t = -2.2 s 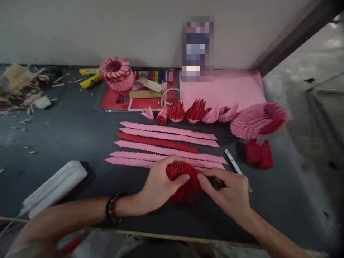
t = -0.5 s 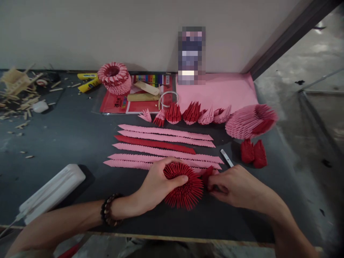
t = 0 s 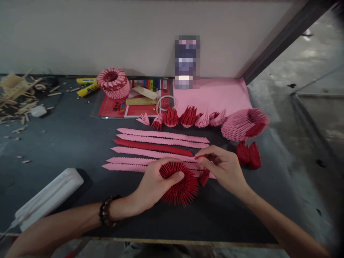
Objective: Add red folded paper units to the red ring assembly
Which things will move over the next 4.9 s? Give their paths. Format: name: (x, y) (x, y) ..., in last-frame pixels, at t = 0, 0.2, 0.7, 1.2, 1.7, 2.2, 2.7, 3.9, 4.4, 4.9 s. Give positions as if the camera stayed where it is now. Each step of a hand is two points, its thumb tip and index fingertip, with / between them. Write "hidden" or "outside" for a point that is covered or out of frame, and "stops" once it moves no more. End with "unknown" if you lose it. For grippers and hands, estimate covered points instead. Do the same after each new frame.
red folded paper unit: (199, 158) (191, 154) (191, 158) (192, 169) (190, 171) (190, 173) (190, 174) (191, 175) hidden hidden
left hand: (185, 171)/(187, 165) (184, 168)/(185, 164) (186, 168)/(186, 163) (187, 172)/(189, 167) (187, 174)/(189, 167) (186, 178)/(191, 167) (187, 178)/(192, 167) (187, 181)/(189, 171) stops
right hand: (197, 157)/(196, 157) (193, 152)/(186, 151) (197, 155)/(192, 154) (196, 168)/(187, 164) (196, 170)/(186, 167) (197, 171)/(184, 168) (201, 171)/(185, 167) (193, 171)/(193, 172) (191, 177)/(192, 175) (203, 194)/(199, 186)

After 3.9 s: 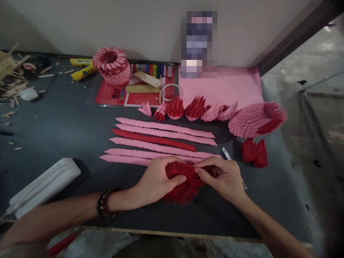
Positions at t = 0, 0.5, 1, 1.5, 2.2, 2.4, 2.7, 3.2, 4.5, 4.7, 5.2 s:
small stack of red folded paper units: hidden hidden hidden (210, 167) (208, 163) (205, 161) (206, 166) (205, 167) (199, 172) (201, 171) (206, 174)
left hand: (190, 178)/(191, 167) (189, 178)/(191, 167) (191, 177)/(190, 165) (191, 171)/(191, 168) (190, 175)/(194, 168) (190, 176)/(193, 171) (190, 177)/(194, 170) (192, 176)/(194, 172) (192, 180)/(194, 175) unknown
right hand: (196, 167)/(196, 168) (193, 173)/(195, 171) (204, 190)/(201, 182) (207, 166)/(203, 163) (203, 163)/(198, 155) (200, 164)/(194, 155) (199, 165)/(195, 164) (196, 169)/(193, 168) (192, 173)/(189, 169) (199, 171)/(196, 169) (194, 173)/(191, 170)

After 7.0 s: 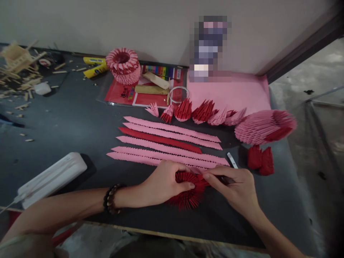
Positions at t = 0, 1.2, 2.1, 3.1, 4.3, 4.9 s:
left hand: (200, 186)/(203, 178) (193, 182)/(204, 171) (194, 181)/(198, 178) (199, 181)/(198, 175) (192, 180)/(196, 169) (193, 183)/(198, 167)
right hand: (204, 174)/(201, 176) (201, 176)/(199, 175) (203, 173)/(201, 169) (200, 173)/(197, 174) (200, 172)/(198, 174) (198, 176)/(197, 180)

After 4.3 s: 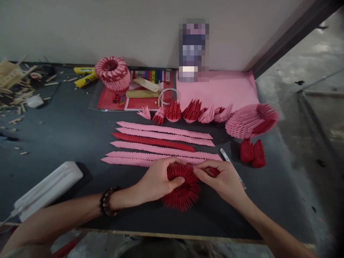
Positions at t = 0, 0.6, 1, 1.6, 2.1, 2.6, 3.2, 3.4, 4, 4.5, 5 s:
red paper ring assembly: (181, 187) (179, 189) (186, 185) (182, 176) (179, 179) (181, 189) stops
red folded paper unit: hidden hidden hidden hidden (203, 159) (204, 161) (199, 169) (197, 163) (195, 168) stops
left hand: (185, 179)/(190, 167) (187, 181)/(191, 165) (188, 172)/(182, 162) (182, 163)/(186, 158) (184, 167)/(185, 161) (189, 180)/(189, 170) (189, 180)/(191, 170) (190, 178)/(195, 170) (186, 175)/(191, 162) (189, 177)/(191, 163) (190, 179)/(192, 170)
right hand: (193, 170)/(191, 172) (192, 174)/(191, 179) (221, 166)/(209, 162) (212, 159)/(202, 155) (208, 160)/(208, 149) (207, 162)/(201, 150) (201, 166)/(201, 167) (203, 162)/(201, 163) (200, 164)/(199, 165) (199, 165)/(199, 166) (199, 167)/(201, 171)

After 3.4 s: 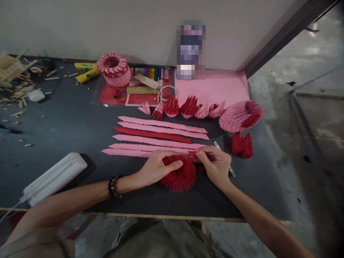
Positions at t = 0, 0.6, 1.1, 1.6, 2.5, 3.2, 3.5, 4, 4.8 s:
red folded paper unit: (192, 153) (191, 157) (191, 158) (191, 160) (192, 158) (192, 158) (192, 158) (191, 159) (190, 161)
left hand: (186, 164)/(191, 159) (182, 163)/(187, 152) (185, 164)/(187, 153) (186, 166)/(188, 159) (185, 166)/(187, 158) (186, 167)/(187, 159) (185, 166)/(188, 160) (187, 167)/(188, 160) (187, 172)/(189, 160)
right hand: (198, 152)/(196, 153) (195, 153)/(194, 155) (195, 155)/(194, 156) (194, 156)/(196, 161) (194, 155)/(197, 162) (194, 156)/(195, 160) (194, 156)/(194, 157) (193, 155)/(193, 158) (192, 159)/(191, 158)

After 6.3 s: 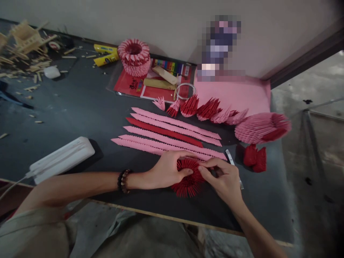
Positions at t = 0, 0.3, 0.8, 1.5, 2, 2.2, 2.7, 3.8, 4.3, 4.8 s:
small stack of red folded paper units: hidden hidden hidden hidden (210, 175) (210, 175) hidden hidden (203, 171) (213, 168)
red folded paper unit: hidden hidden hidden hidden (204, 162) (203, 164) (203, 166) (197, 168) hidden hidden
left hand: (195, 170)/(203, 158) (196, 172)/(203, 158) (194, 169)/(194, 160) (195, 176)/(200, 168) (198, 169)/(198, 163) (197, 169)/(198, 162) (199, 170)/(200, 164) (199, 175)/(200, 166) (196, 174)/(198, 168) (199, 176)/(198, 168)
right hand: (199, 167)/(200, 167) (198, 169)/(200, 169) (211, 166)/(209, 169) (200, 169)/(196, 169) (207, 161)/(203, 158) (206, 162)/(201, 159) (205, 164)/(200, 161) (198, 168)/(201, 172) (207, 185)/(202, 173) (213, 165)/(208, 164)

